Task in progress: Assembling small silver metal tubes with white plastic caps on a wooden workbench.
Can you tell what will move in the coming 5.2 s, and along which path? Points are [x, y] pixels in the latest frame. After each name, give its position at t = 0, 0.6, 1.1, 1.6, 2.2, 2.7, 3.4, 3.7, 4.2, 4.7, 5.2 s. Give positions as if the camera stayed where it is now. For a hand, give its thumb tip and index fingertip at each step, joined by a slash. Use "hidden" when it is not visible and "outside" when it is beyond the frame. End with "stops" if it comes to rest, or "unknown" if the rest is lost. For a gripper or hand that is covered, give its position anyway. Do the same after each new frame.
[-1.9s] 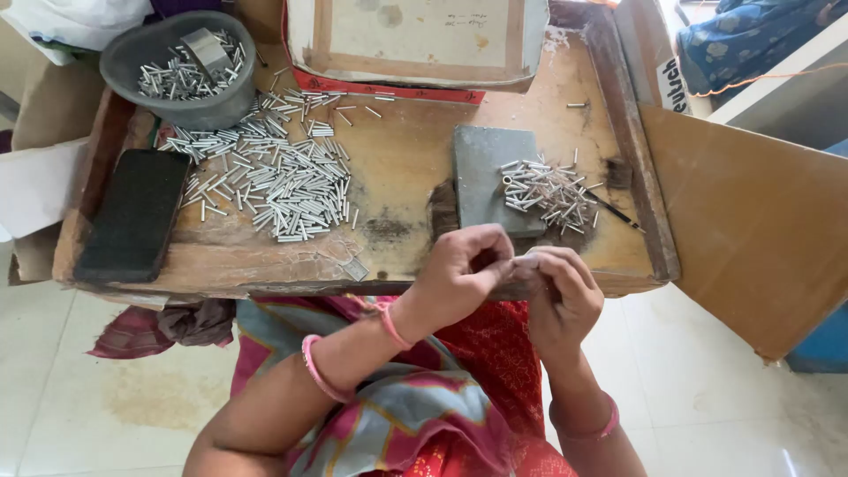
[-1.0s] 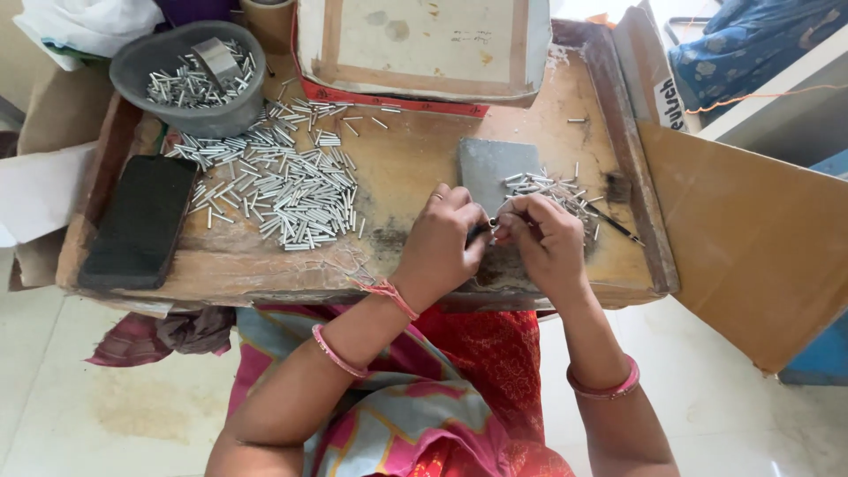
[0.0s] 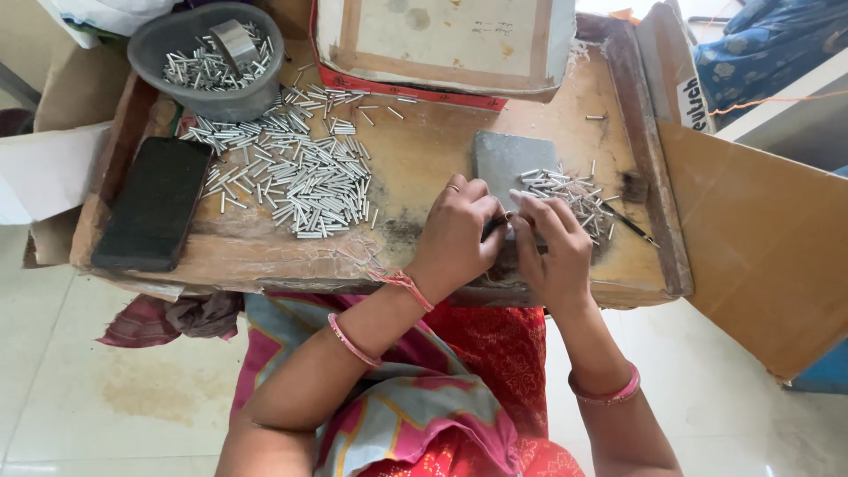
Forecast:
small silver tube: hidden hidden hidden hidden hidden hidden [507, 288] [514, 295] [507, 291] [517, 289] [530, 296]
left hand: [502, 229]/[496, 217] [517, 247]/[512, 246] [510, 294]/[501, 295] [411, 229]/[402, 219] [464, 271]/[482, 252] [493, 292]/[509, 279] [498, 295]/[495, 292] [507, 300]/[497, 297] [501, 297]/[495, 294] [506, 291]/[498, 283] [521, 294]/[508, 295]
right hand: [519, 218]/[518, 194] [541, 242]/[539, 238] [515, 306]/[525, 281] [512, 306]/[516, 296] [505, 290]/[508, 282] [522, 282]/[516, 279] [532, 308]/[535, 299] [535, 302]/[534, 294] [523, 297]/[528, 293] [535, 297]/[547, 271] [539, 296]/[545, 290]

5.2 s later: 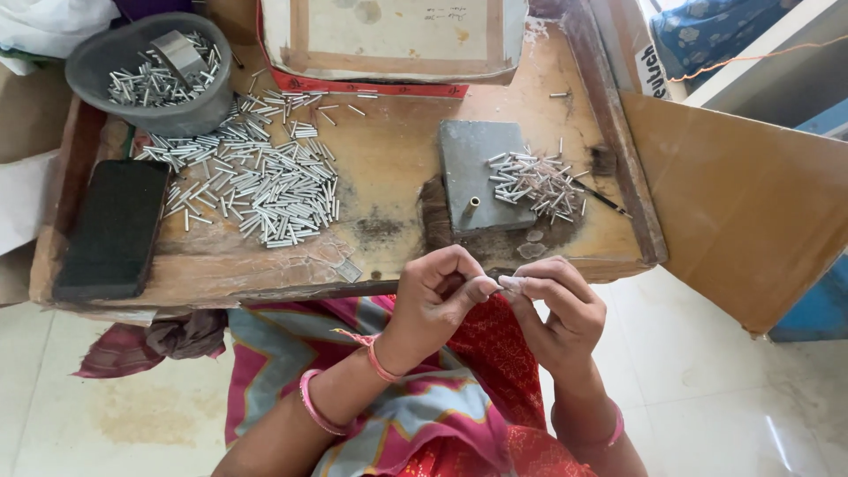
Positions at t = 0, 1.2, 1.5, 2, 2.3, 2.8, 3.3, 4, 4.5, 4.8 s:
small brass tube: [472, 207] [472, 207] [472, 207] [472, 207] [480, 192] stops
left hand: [491, 286]/[478, 288] [493, 282]/[484, 286] [482, 260]/[470, 271] [467, 229]/[436, 184] [422, 153]/[444, 158] [424, 177]/[420, 177] [426, 217]/[424, 208] [445, 253]/[442, 250] [462, 283]/[460, 288] [325, 243]/[341, 214]
right hand: [508, 286]/[512, 280] [501, 286]/[505, 283] [494, 264]/[496, 263] [477, 219]/[490, 186] [481, 195]/[478, 178] [436, 205]/[437, 196] [445, 207]/[446, 197] [463, 331]/[464, 326] [474, 294]/[481, 290] [478, 275]/[481, 268]

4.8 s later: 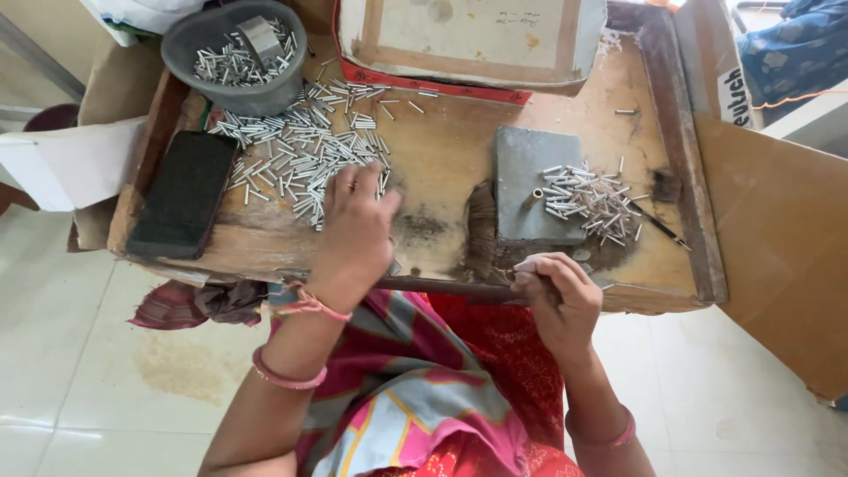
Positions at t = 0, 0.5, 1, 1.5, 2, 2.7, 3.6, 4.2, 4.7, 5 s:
small silver tube: hidden hidden hidden hidden [515, 280] [517, 282] [535, 296] [537, 289] [510, 243] hidden
left hand: [377, 223]/[396, 197] [419, 214]/[435, 202] [511, 267]/[519, 253] [503, 294]/[524, 270] [504, 283]/[498, 278] [509, 287]/[501, 282] [526, 294]/[518, 295] [533, 296]/[522, 295] [502, 251]/[495, 250] [522, 266]/[485, 185]
right hand: [525, 274]/[529, 267] [524, 266]/[526, 261] [540, 263]/[529, 265] [531, 294]/[524, 269] [536, 289]/[537, 282] [529, 291]/[535, 287] [542, 299]/[553, 290] [544, 291]/[553, 289] [524, 244]/[530, 241] [593, 194]/[610, 184]

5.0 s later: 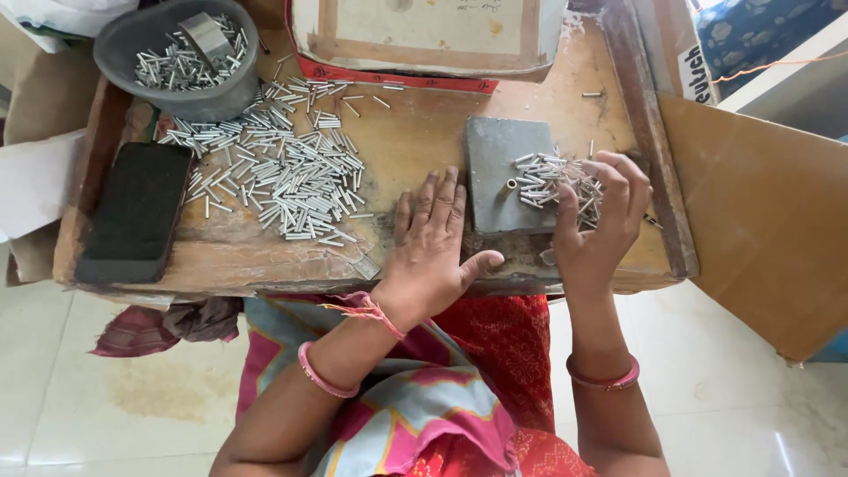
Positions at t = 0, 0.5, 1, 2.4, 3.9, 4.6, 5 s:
small silver tube: hidden hidden hidden hidden [501, 278] [504, 279] [515, 291]
left hand: [500, 260]/[456, 180] [424, 143]/[461, 147] [451, 216]/[449, 203] [373, 218]/[374, 204] [494, 288]/[494, 281] [501, 288]/[492, 284] [506, 292]/[496, 286]
right hand: [565, 183]/[580, 173] [461, 211]/[458, 199] [463, 211]/[463, 199] [496, 266]/[498, 260] [526, 288]/[529, 282] [520, 291]/[523, 284] [529, 294]/[533, 282]

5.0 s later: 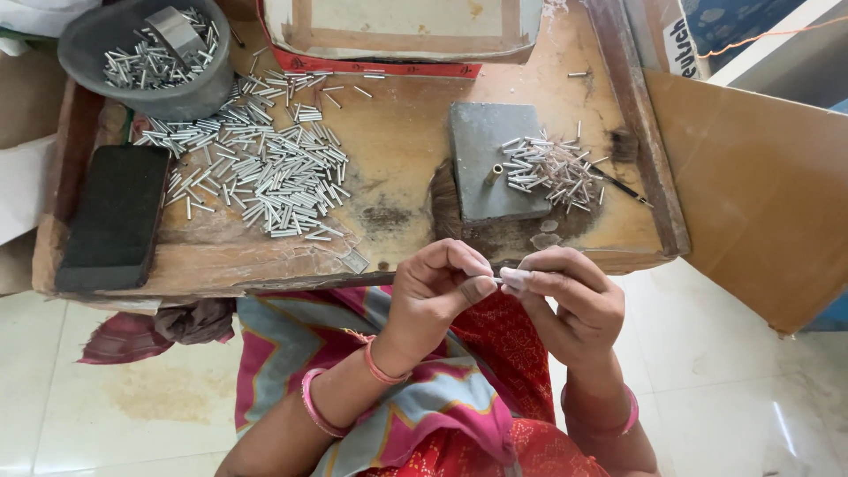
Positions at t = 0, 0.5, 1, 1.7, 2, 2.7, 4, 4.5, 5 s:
left hand: [490, 282]/[479, 276] [503, 294]/[491, 291] [504, 291]/[492, 295] [492, 252]/[441, 171] [435, 170]/[443, 155] [415, 147]/[451, 139] [436, 229]/[432, 220] [433, 236]/[437, 225] [439, 281]/[462, 258]
right hand: [513, 283]/[516, 271] [515, 290]/[527, 281] [514, 289]/[521, 281] [545, 168]/[555, 156] [482, 235]/[483, 225] [453, 239]/[444, 224] [456, 226]/[458, 213] [459, 279]/[458, 260] [473, 282]/[477, 274]

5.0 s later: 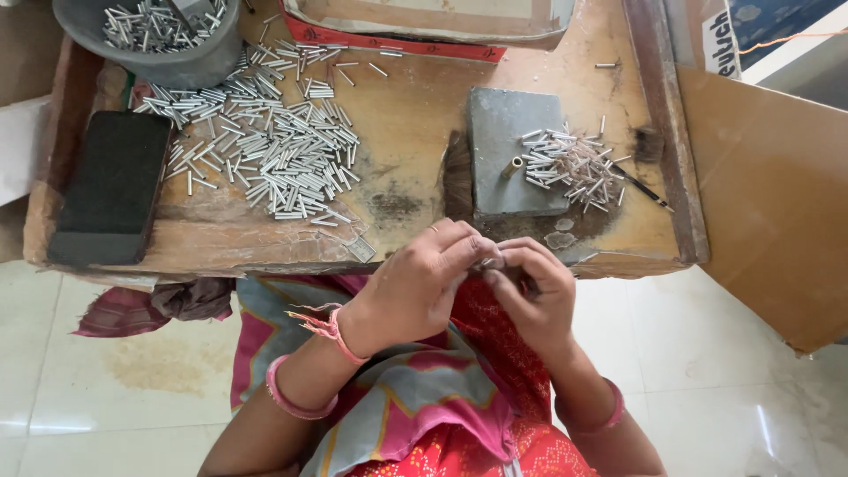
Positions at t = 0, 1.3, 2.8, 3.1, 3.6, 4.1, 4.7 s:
left hand: [459, 271]/[486, 248] [344, 215]/[353, 206] [496, 278]/[486, 273] [497, 278]/[485, 273] [490, 275]/[482, 271] [490, 269]/[480, 262] [502, 273]/[491, 266]
right hand: [491, 273]/[496, 265] [509, 255]/[515, 247] [527, 279]/[526, 269] [520, 275]/[522, 270] [513, 276]/[514, 268] [520, 269]/[521, 255] [519, 273]/[529, 261]

